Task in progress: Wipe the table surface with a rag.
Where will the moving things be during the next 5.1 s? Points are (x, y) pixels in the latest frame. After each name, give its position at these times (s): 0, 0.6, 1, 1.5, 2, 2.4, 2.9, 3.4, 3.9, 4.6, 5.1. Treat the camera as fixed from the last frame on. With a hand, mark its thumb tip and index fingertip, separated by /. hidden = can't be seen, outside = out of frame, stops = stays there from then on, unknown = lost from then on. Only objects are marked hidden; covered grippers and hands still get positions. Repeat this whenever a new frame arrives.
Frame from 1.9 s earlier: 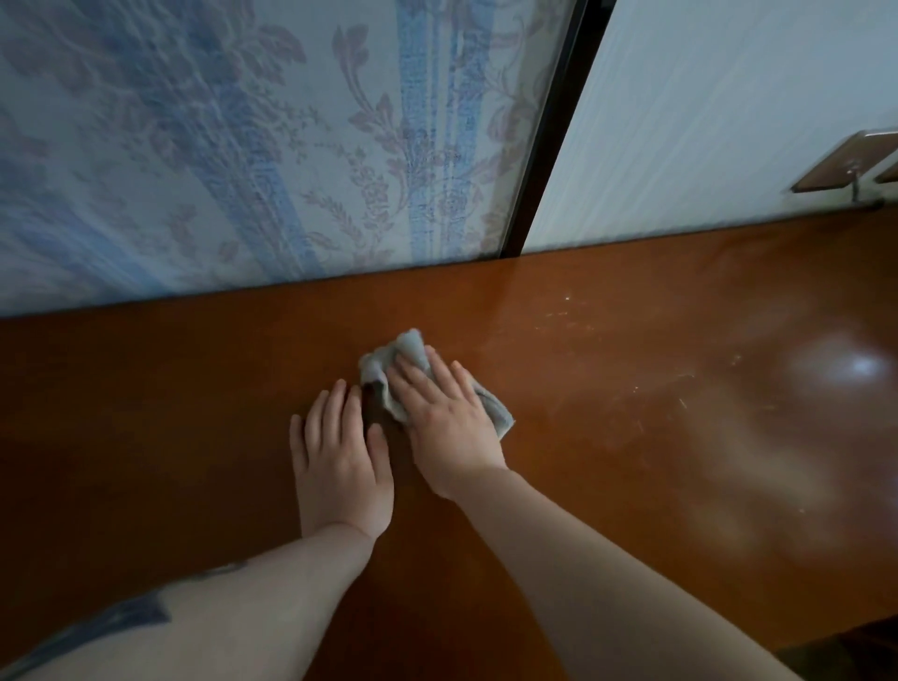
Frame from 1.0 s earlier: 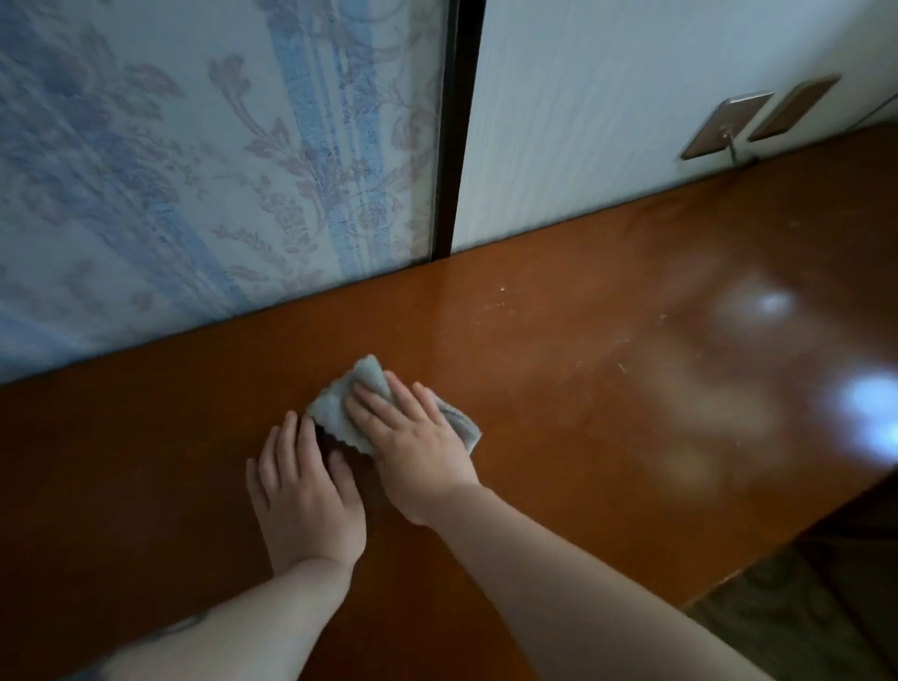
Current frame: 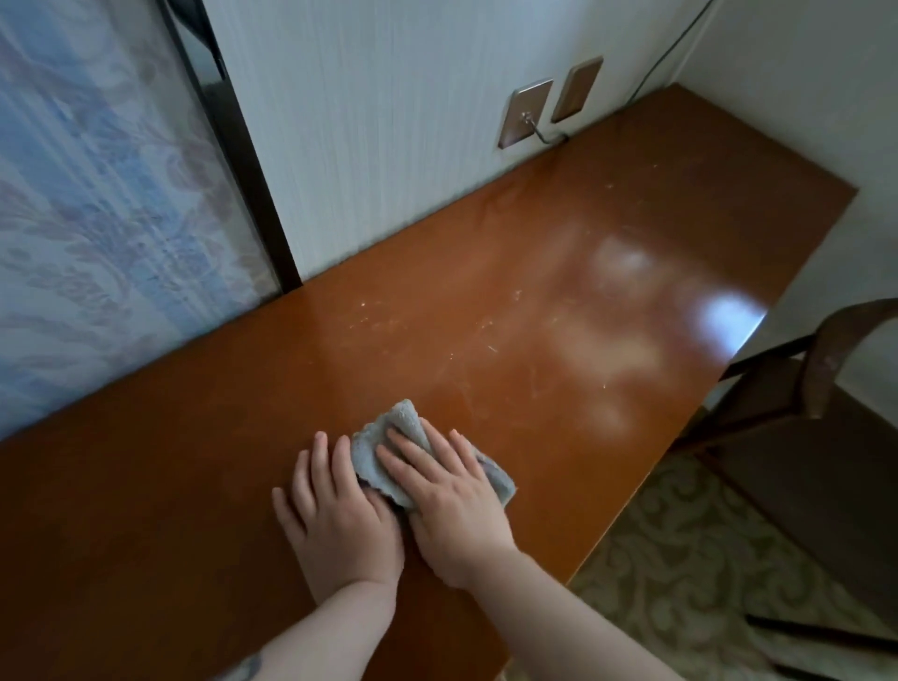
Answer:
gray cleaning rag: (422, 456) (464, 445) (453, 470) (394, 448) (394, 420) (414, 407) (495, 428) (439, 436) (541, 431) (647, 420) (629, 443)
left hand: (357, 490)/(343, 451) (352, 482)/(341, 452) (354, 485)/(343, 452) (333, 464)/(315, 427) stops
right hand: (400, 487)/(379, 440) (455, 473)/(439, 423) (443, 510)/(416, 458) (373, 471)/(341, 427) (372, 437)/(348, 392) (384, 425)/(377, 375) (484, 450)/(477, 403) (424, 460)/(408, 409) (519, 446)/(517, 395) (614, 410)/(640, 375) (595, 433)/(631, 404)

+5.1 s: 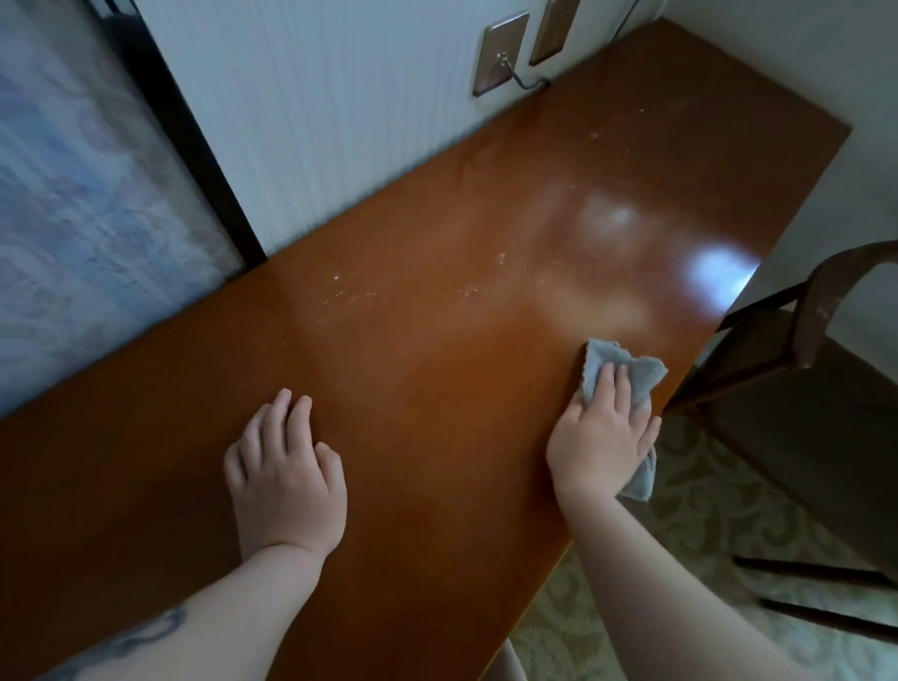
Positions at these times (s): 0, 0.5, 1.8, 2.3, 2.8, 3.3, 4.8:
gray cleaning rag: (623, 407) (556, 380) (294, 389) (302, 337) (352, 296) (421, 303) (589, 373)
left hand: (316, 447)/(300, 409) (316, 444)/(300, 406) (220, 403)/(207, 381) (226, 403)/(208, 379) (231, 411)/(214, 380) (234, 410)/(216, 381) (418, 401)/(402, 375)
right hand: (588, 399)/(624, 367) (518, 371)/(545, 335) (273, 425)/(232, 390) (287, 359)/(259, 320) (324, 314)/(318, 263) (391, 311)/(403, 267) (556, 369)/(572, 329)

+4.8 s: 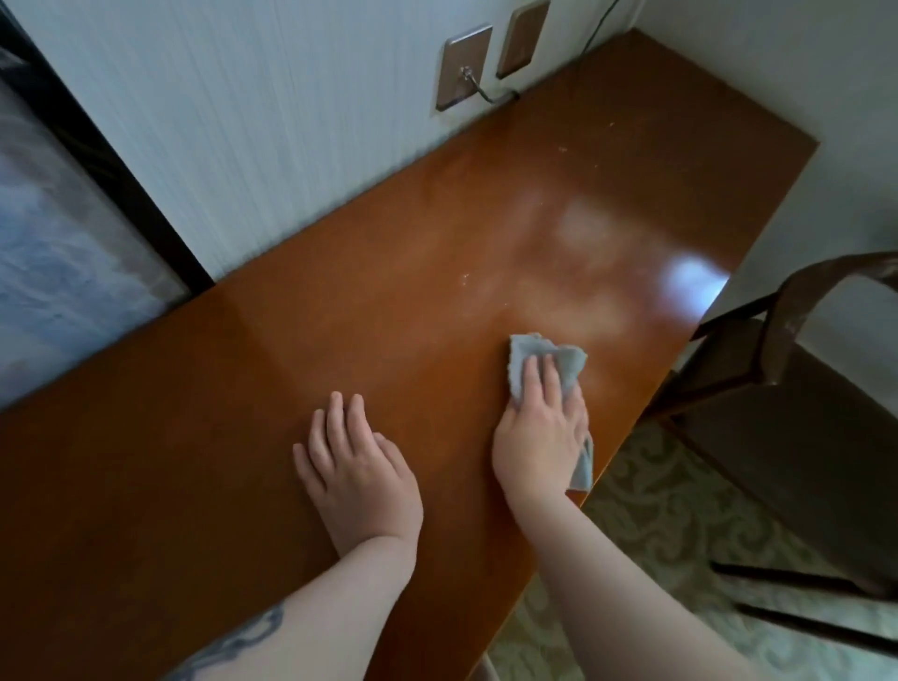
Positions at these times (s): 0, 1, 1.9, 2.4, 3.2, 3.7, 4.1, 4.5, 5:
gray cleaning rag: (551, 400) (523, 364) (494, 376) (490, 361) (627, 333) (594, 339) (605, 343) (568, 325) (568, 295)
left hand: (370, 436)/(356, 406) (373, 438)/(354, 407) (403, 388)/(374, 362) (401, 385)/(371, 369) (403, 387)/(371, 370) (401, 385)/(372, 369) (401, 387)/(374, 367) (377, 350)/(366, 318) (387, 337)/(370, 310)
right hand: (517, 397)/(535, 355) (495, 366)/(508, 315) (479, 397)/(454, 354) (476, 381)/(453, 336) (603, 348)/(613, 299) (572, 347)/(576, 304) (579, 342)/(593, 303) (543, 327)/(554, 286) (544, 293)/(559, 253)

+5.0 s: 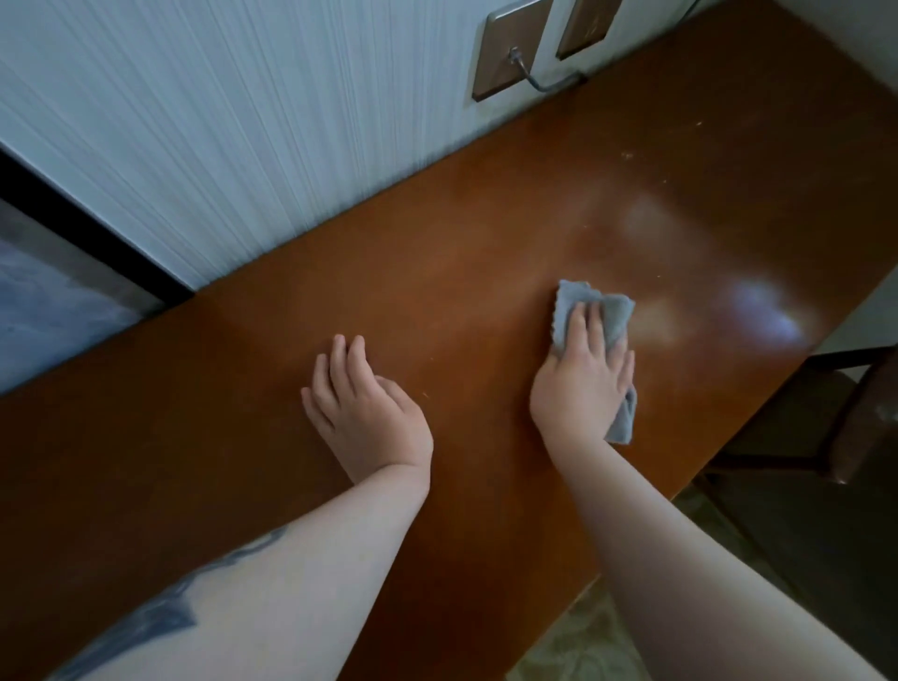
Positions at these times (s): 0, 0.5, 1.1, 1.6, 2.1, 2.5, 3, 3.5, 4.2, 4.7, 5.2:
gray cleaning rag: (595, 352) (579, 355) (519, 405) (519, 460) (598, 439) (757, 376) (720, 388) (725, 383) (715, 342) (684, 348) (658, 335)
left hand: (371, 379)/(357, 344) (366, 368)/(356, 342) (378, 381)/(360, 346) (380, 380)/(360, 342) (480, 386)/(474, 344) (555, 327)/(538, 299) (550, 330)/(532, 299) (554, 332)/(533, 301) stops
right hand: (566, 346)/(594, 298) (552, 353)/(566, 301) (488, 411)/(485, 349) (483, 467)/(482, 403) (558, 439)/(571, 377) (715, 368)/(748, 319) (677, 397)/(691, 338) (689, 389)/(691, 331) (698, 350)/(684, 293) (673, 361)/(654, 302) (642, 349)/(616, 299)

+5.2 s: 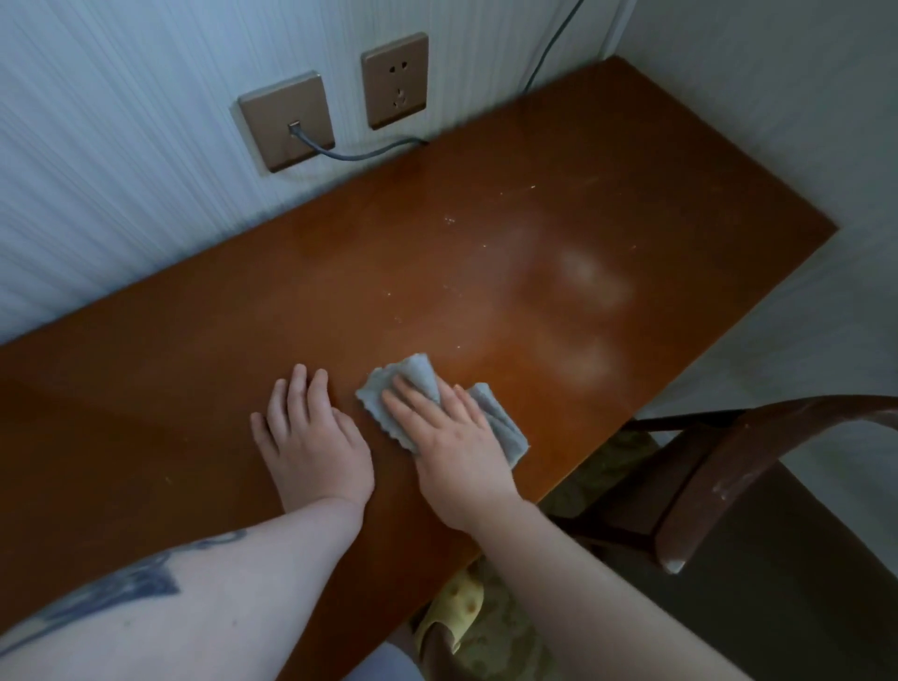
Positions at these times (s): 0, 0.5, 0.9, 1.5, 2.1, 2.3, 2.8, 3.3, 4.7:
gray cleaning rag: (434, 414) (422, 405) (276, 541) (262, 420) (411, 346) (339, 381) (327, 367) (447, 374) (582, 392)
left hand: (328, 411)/(319, 378) (327, 410)/(321, 378) (138, 473)/(126, 425) (141, 467)/(127, 433) (249, 372)/(240, 344) (255, 373)/(243, 346) (254, 375)/(244, 350) (262, 376)/(245, 348) (403, 367)/(399, 332)
right hand: (416, 429)/(386, 376) (409, 420)/(378, 366) (197, 609)/(189, 552) (230, 443)/(204, 389) (366, 347)/(378, 301) (298, 406)/(286, 357) (287, 399)/(268, 349) (398, 375)/(414, 332) (540, 368)/(575, 338)

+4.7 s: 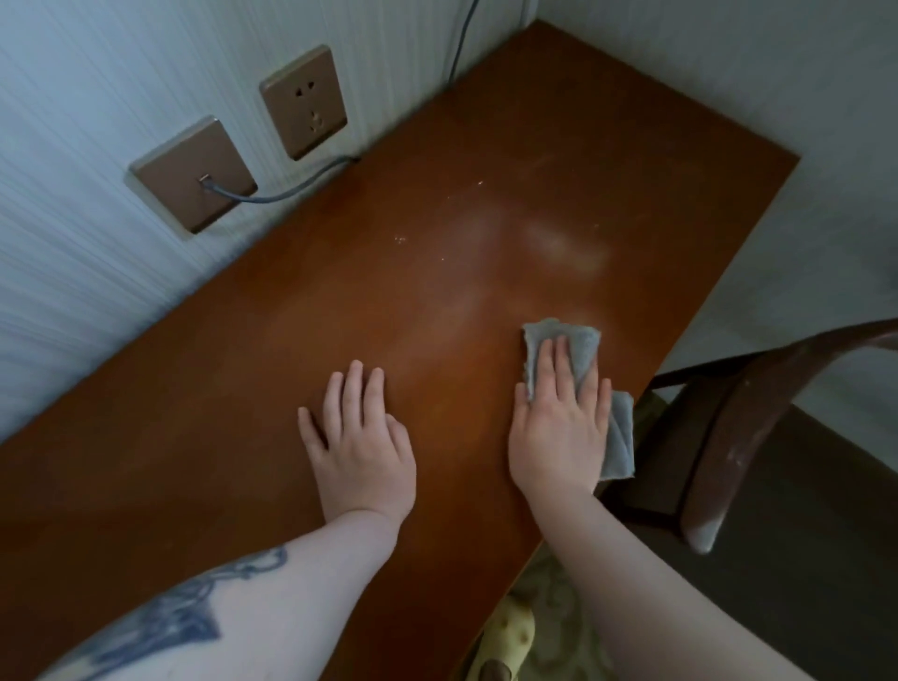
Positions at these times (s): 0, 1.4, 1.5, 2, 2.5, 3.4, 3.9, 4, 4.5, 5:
gray cleaning rag: (575, 396) (498, 382) (497, 383) (515, 384) (531, 362) (521, 349) (477, 333) (529, 343) (512, 324) (445, 303)
left hand: (383, 413)/(372, 374) (404, 425)/(395, 389) (403, 426)/(396, 389) (403, 428)/(396, 392) (430, 366)/(418, 333) (427, 366)/(415, 334) (364, 335)/(351, 313) (373, 339)/(357, 316) stops
right hand: (527, 380)/(557, 339) (452, 383)/(469, 321) (450, 391)/(466, 331) (469, 389)/(489, 329) (486, 367)/(503, 314) (482, 359)/(485, 306) (436, 345)/(438, 297) (482, 332)/(503, 294) (464, 317)/(485, 278) (407, 301)/(407, 263)

